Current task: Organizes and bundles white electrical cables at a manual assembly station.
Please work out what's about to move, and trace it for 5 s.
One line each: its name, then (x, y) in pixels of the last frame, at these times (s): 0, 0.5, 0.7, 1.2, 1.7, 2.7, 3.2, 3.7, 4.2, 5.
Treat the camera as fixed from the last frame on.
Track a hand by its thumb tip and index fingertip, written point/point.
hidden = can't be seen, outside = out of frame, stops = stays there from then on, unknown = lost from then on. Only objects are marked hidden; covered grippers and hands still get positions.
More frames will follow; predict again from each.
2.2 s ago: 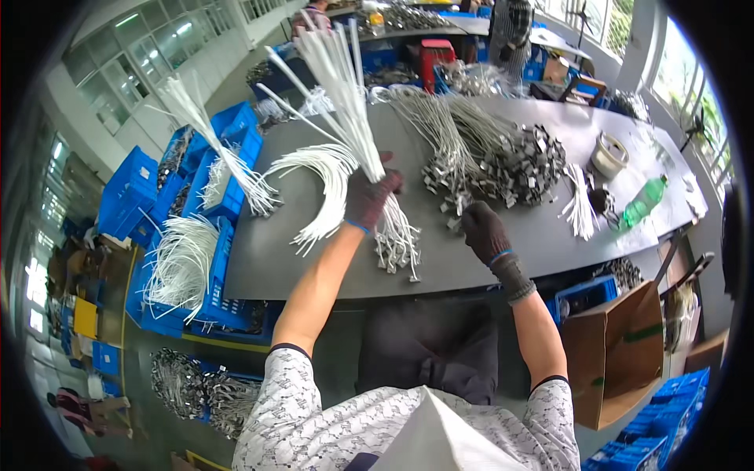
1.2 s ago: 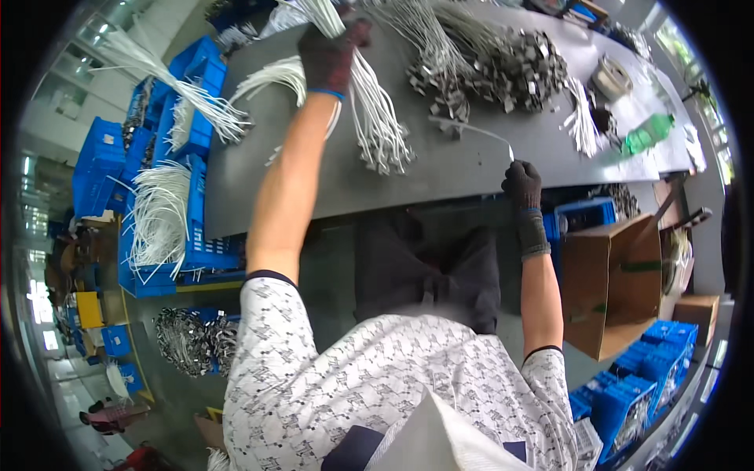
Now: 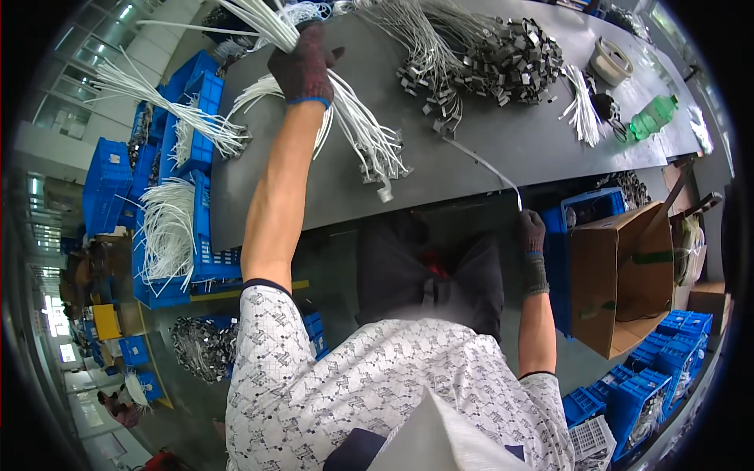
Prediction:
bundle of white sleeved cables: (300, 53) (317, 61) (320, 71) (325, 68) (344, 67) (336, 75) (359, 84) (344, 78) (338, 79) (344, 83)
thin white tie strip: (492, 168) (489, 172) (481, 167) (483, 153) (423, 101) (397, 107) (384, 110) (375, 91) (371, 88) (363, 93)
left hand: (323, 25)/(321, 29) (341, 45)/(337, 39) (340, 67)/(318, 53) (337, 50)/(341, 51) (373, 66)/(373, 57) (365, 77)/(352, 107) (352, 106)/(344, 104) (339, 67)/(352, 73) (358, 66)/(369, 73) (359, 87)/(351, 81)
right hand: (523, 212)/(520, 212) (521, 221)/(518, 223) (514, 212)/(510, 214) (509, 179)/(505, 187) (440, 98)/(444, 105) (341, 135)/(332, 143) (399, 124)/(393, 129) (400, 76)/(397, 76) (384, 76)/(380, 85) (365, 95)/(354, 98)

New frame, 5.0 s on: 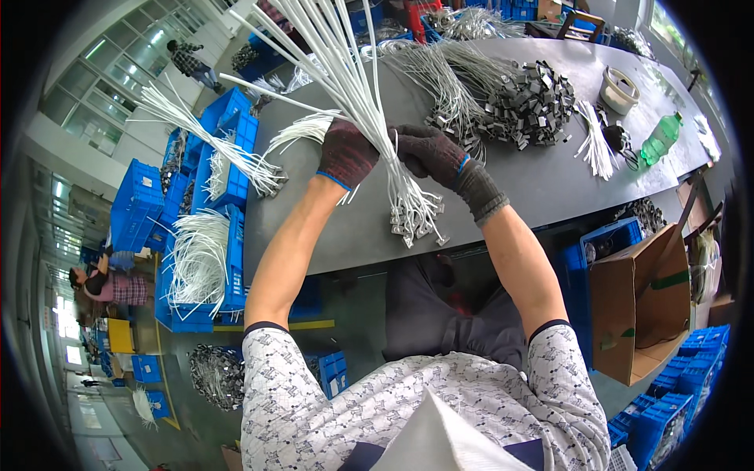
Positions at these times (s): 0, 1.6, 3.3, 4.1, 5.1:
bundle of white sleeved cables: (377, 132) (367, 125) (202, 147) (214, 154) (213, 154)
left hand: (389, 136)/(382, 130) (380, 137)/(380, 129) (216, 141)/(213, 143) (235, 169)/(218, 172) (391, 211)/(387, 213)
right hand: (396, 144)/(386, 146) (400, 142)/(390, 143) (439, 213)/(443, 205) (440, 214)/(445, 206) (478, 175)/(482, 180)

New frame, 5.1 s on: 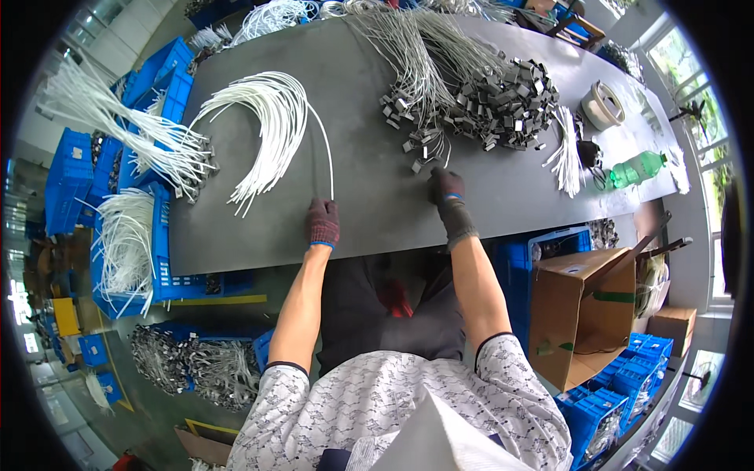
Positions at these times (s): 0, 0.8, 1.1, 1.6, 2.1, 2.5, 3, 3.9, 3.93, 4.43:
white sleeve tube: (320, 127) (365, 120) (368, 80) (397, 87) (352, 113) (382, 90) (339, 125) (441, 163) (443, 162) (381, 145)
thin wire with metal clip: (448, 147) (491, 217) (471, 213) (464, 221) (461, 245) (442, 263) (436, 244) (448, 189) (449, 187) (397, 168)
left hand: (331, 199)/(326, 200) (422, 206)/(423, 204) (441, 153)/(443, 155) (458, 197)/(458, 198) (420, 186)/(425, 188) (411, 178)/(412, 186) (395, 161)/(398, 173) (462, 257)/(465, 258) (461, 258)/(463, 259) (432, 243)/(434, 240)
right hand: (435, 170)/(438, 174) (477, 338)/(477, 336) (475, 327)/(475, 326) (470, 327)/(471, 325) (477, 341)/(468, 341) (486, 359)/(486, 348) (479, 351)/(478, 341) (472, 270)/(468, 259) (470, 266)/(465, 256) (455, 238)/(434, 235)

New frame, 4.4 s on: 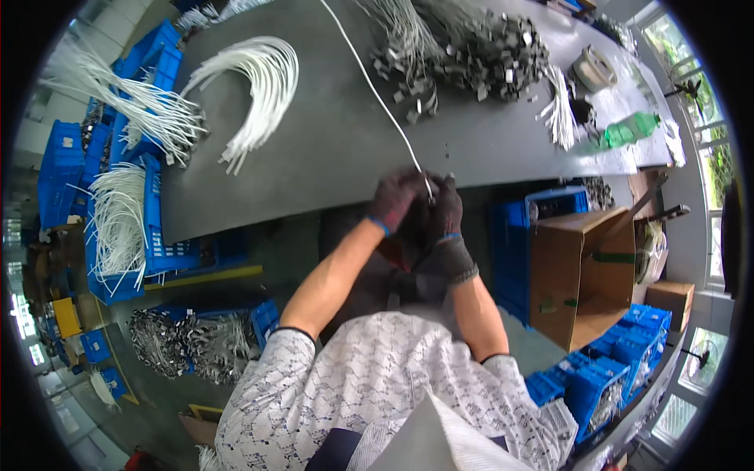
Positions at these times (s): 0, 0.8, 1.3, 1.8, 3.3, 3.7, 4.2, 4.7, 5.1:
white sleeve tube: (372, 88) (341, 85) stops
thin wire with metal clip: (389, 114) (339, 110) stops
white sleeve tube: hidden hidden (249, 141) (242, 112) (402, 82) (410, 101) (419, 116) (353, 81) (353, 81)
thin wire with metal clip: hidden (436, 96) (438, 116) (457, 171) (442, 204) (422, 146) (423, 142) (354, 106) (354, 106)
left hand: (428, 183)/(429, 181) (247, 158)/(238, 157) (245, 178)/(243, 181) (296, 159)/(297, 161) (449, 204)/(447, 207) (438, 183)/(438, 190) (444, 189)/(445, 193) (348, 129)/(343, 126) (245, 169)/(238, 169)
right hand: (451, 180)/(430, 180) (425, 116)/(431, 112) (442, 177)/(444, 173) (471, 283)/(470, 287) (476, 304)/(474, 302) (458, 233)/(450, 235) (441, 203)/(439, 195) (429, 141)/(437, 130) (442, 122)/(448, 125)

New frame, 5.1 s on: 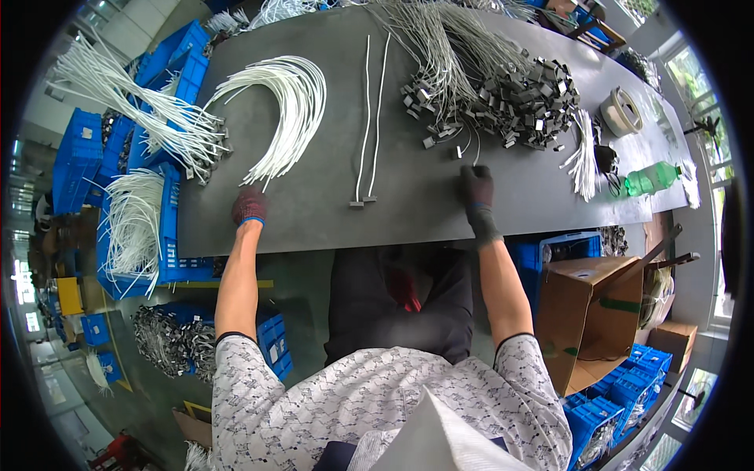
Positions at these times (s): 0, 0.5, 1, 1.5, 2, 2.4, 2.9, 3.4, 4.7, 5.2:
white sleeve tube: (280, 159) (298, 154) (387, 139) (362, 95) (363, 97) (405, 111) (392, 110) (427, 145) (378, 105) (378, 105)
thin wire with metal clip: (477, 144) (491, 215) (475, 227) (473, 223) (464, 233) (461, 236) (452, 222) (445, 195) (375, 135) (375, 135)
thin wire with metal clip: hidden hidden hidden hidden hidden hidden hidden hidden (465, 136) (476, 152)
left hand: (262, 195)/(255, 194) (299, 191)/(299, 192) (465, 185)/(464, 184) (414, 137)/(415, 133) (414, 143)/(416, 141) (457, 213)/(457, 212) (449, 206)/(451, 213) (459, 222)/(464, 226) (268, 179)/(263, 175) (281, 168)/(275, 167)
right hand: (465, 166)/(470, 168) (488, 319)/(492, 313) (480, 315)/(481, 315) (481, 333)/(482, 334) (480, 337)/(482, 340) (477, 338)/(478, 340) (473, 314)/(475, 310) (479, 288)/(473, 286) (449, 155)/(461, 145) (485, 209)/(495, 205)

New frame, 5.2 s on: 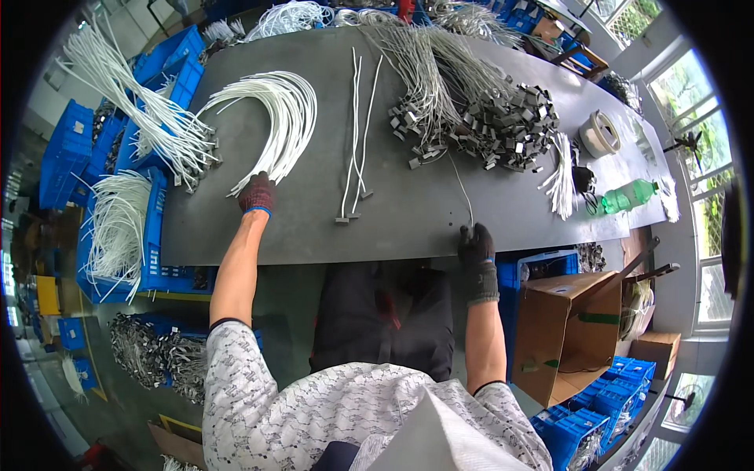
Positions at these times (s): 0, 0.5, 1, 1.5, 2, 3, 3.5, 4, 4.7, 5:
white sleeve tube: hidden (289, 147) (379, 98) (360, 110) (363, 108) (408, 163) (389, 161) (355, 128) stops
thin wire with metal clip: (457, 174) (465, 219) (432, 232) (438, 244) (437, 256) (419, 205) (394, 189) (359, 153) (359, 163) (359, 163)
thin wire with metal clip: hidden hidden hidden hidden hidden hidden hidden hidden (448, 163) (471, 191)
left hand: (268, 183)/(263, 181) (292, 185)/(290, 188) (429, 202)/(430, 198) (416, 166)/(417, 162) (402, 181)/(405, 184) (435, 257)/(438, 263) (413, 258)/(412, 257) (363, 192)/(361, 202) (327, 176)/(318, 175) (295, 177)/(288, 175)
right hand: (465, 229)/(475, 225) (470, 333)/(470, 328) (466, 334)/(463, 330) (467, 350)/(465, 348) (473, 360)/(472, 359) (458, 287)/(444, 296) (420, 263)/(408, 257) (415, 196)/(423, 189) (446, 197)/(440, 203) (476, 272)/(481, 271)

